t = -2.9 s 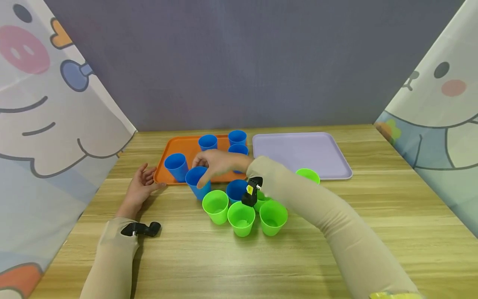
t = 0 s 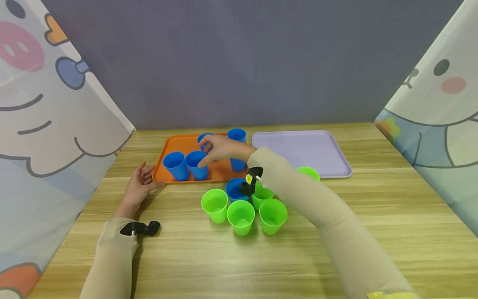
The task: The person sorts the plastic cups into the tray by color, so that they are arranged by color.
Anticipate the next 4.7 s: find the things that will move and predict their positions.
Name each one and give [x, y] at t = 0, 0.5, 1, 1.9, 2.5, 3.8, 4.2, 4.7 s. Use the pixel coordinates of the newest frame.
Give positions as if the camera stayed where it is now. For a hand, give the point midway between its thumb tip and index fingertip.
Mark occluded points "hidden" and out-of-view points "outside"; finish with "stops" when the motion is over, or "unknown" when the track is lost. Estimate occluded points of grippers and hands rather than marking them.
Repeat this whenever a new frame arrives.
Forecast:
blue plastic cup: [237, 189] [237, 189] [237, 189] [237, 190] [238, 190] [219, 170] [216, 167] [214, 166]
right hand: [194, 156] [210, 166] [229, 180] [237, 191] [237, 192] [217, 168] [213, 165] [211, 165]

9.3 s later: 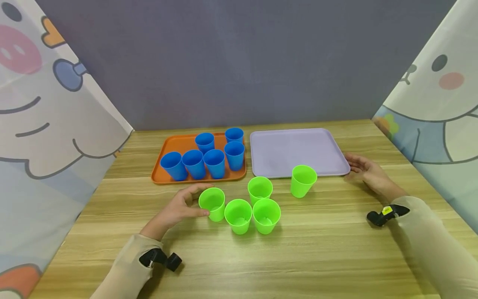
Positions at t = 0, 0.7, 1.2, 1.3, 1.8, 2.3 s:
green plastic cup: [212, 203] [211, 202] [213, 185] [215, 180] [234, 158] [252, 143]
left hand: [210, 202] [208, 201] [209, 182] [211, 178] [232, 153] [251, 135]

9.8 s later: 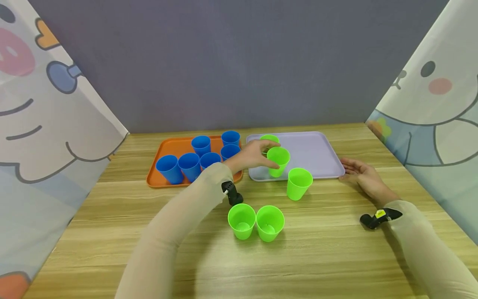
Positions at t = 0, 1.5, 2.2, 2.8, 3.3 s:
green plastic cup: [278, 162] [285, 155] stops
left hand: [281, 156] [290, 149] [292, 149] [289, 144] [278, 142]

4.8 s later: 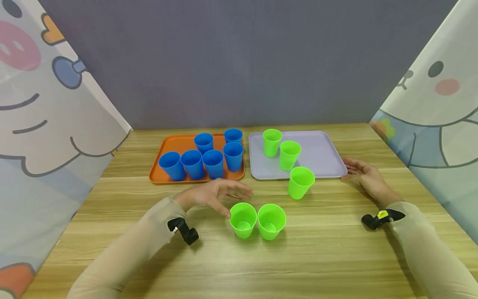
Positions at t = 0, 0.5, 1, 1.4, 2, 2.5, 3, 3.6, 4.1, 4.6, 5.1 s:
green plastic cup: [243, 220] [243, 220] [244, 220] [241, 217] [246, 190] [258, 172] [272, 168] [276, 162] [274, 158] [272, 155] [268, 152]
left hand: [241, 207] [241, 219] [242, 220] [241, 217] [244, 189] [258, 171] [272, 165] [278, 156] [276, 151] [273, 149] [269, 146]

